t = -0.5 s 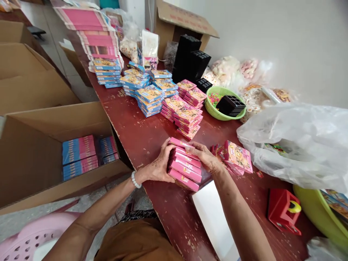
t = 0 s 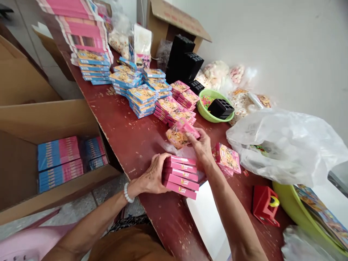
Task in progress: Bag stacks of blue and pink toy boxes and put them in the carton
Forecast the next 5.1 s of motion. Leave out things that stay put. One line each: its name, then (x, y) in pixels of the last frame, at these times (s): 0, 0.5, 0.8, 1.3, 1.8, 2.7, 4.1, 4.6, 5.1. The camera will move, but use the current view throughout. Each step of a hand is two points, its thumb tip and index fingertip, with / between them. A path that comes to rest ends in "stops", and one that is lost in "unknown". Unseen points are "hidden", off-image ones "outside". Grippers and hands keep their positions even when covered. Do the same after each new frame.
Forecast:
stack of pink toy boxes: (181, 176) (171, 164) (170, 161) (195, 161) (190, 159) (190, 160) (197, 162) stops
single pink toy box: (182, 133) (172, 101) stops
stack of blue toy boxes: (142, 100) (142, 100) (142, 100) (142, 100) (142, 100) (140, 101) (143, 157) (148, 157) hidden
left hand: (172, 187)/(171, 154) (163, 178)/(162, 142) (164, 175)/(162, 141) (200, 159)/(199, 150) (146, 121)/(126, 101) (142, 117)/(125, 97) (148, 150)/(149, 147) (141, 176)/(139, 130) unknown

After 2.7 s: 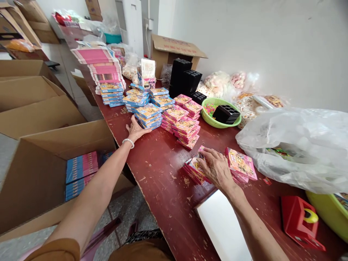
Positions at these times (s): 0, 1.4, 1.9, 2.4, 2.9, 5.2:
stack of blue toy boxes: (148, 116) (152, 163) (156, 163) hidden hidden (252, 222)
left hand: (151, 129)/(136, 114) (155, 158)/(157, 155) (150, 183)/(148, 141) unknown
right hand: (197, 157)/(198, 153) (153, 160)/(156, 154) (149, 190)/(176, 143) unknown

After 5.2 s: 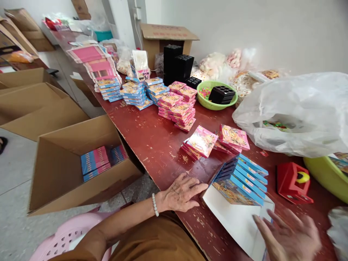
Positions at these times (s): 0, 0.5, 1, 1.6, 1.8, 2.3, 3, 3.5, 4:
left hand: (197, 206)/(205, 186) (160, 163)/(162, 153) (144, 138)/(139, 129) (139, 137)/(139, 130) (139, 137)/(139, 130) (139, 136)/(139, 131) (139, 137)/(139, 130) (139, 137)/(138, 131) (136, 136)/(137, 130)

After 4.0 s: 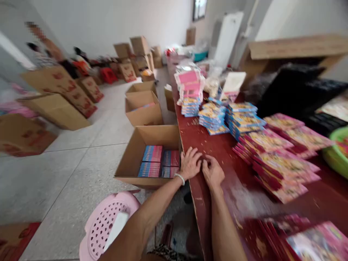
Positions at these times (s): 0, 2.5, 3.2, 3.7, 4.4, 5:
stack of blue toy boxes: (191, 107) (191, 108) (186, 111) (187, 132) (218, 183) (216, 196)
left hand: (199, 163)/(202, 157) (189, 119)/(182, 106) (184, 123)/(176, 110) (184, 147)/(177, 127) (197, 177)/(197, 162) (221, 194)/(219, 186)
right hand: (206, 163)/(205, 158) (203, 145)/(200, 143) (203, 145)/(202, 144) (209, 141)/(213, 137) (231, 179)/(234, 174) (222, 190)/(222, 182)

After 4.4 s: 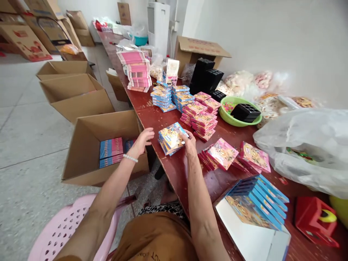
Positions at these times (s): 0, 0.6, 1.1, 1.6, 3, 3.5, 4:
stack of blue toy boxes: (260, 202) (260, 202) (260, 202) (260, 202) (265, 197) (264, 199) (267, 197)
stack of blue toy boxes: (172, 138) (173, 143) (175, 138) (174, 138) (274, 256) (254, 248) (252, 225)
left hand: (158, 139)/(157, 132) (174, 141)/(173, 140) (171, 153)/(171, 122) (175, 153)/(175, 144) (241, 209)/(256, 175) (233, 197)/(257, 179) (257, 189)/(260, 180)
right hand: (179, 132)/(181, 131) (175, 139)/(175, 138) (168, 147)/(192, 128) unknown

